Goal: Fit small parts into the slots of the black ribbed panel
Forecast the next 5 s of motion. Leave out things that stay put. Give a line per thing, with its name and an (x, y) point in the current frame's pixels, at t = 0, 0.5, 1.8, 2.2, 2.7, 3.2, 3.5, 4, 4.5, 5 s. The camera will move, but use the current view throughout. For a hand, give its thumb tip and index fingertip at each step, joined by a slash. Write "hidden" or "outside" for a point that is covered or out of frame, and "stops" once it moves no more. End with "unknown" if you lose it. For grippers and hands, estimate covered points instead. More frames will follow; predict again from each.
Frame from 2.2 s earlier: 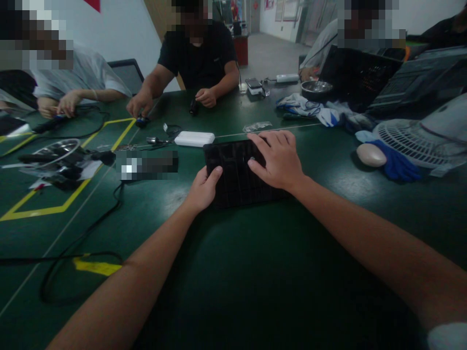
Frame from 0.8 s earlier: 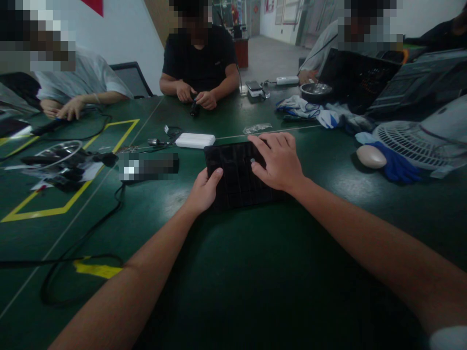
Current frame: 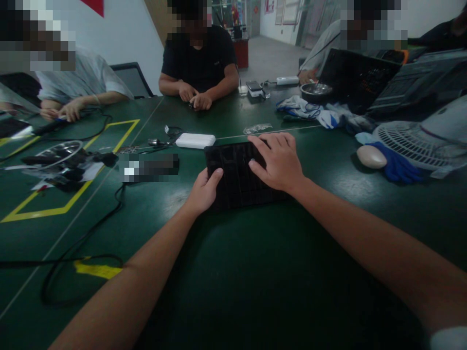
left hand: (223, 169)/(226, 171) (223, 168)/(225, 172) (224, 172)/(224, 166) (224, 172)/(223, 168) (224, 173)/(224, 169) (224, 178)/(224, 171) stops

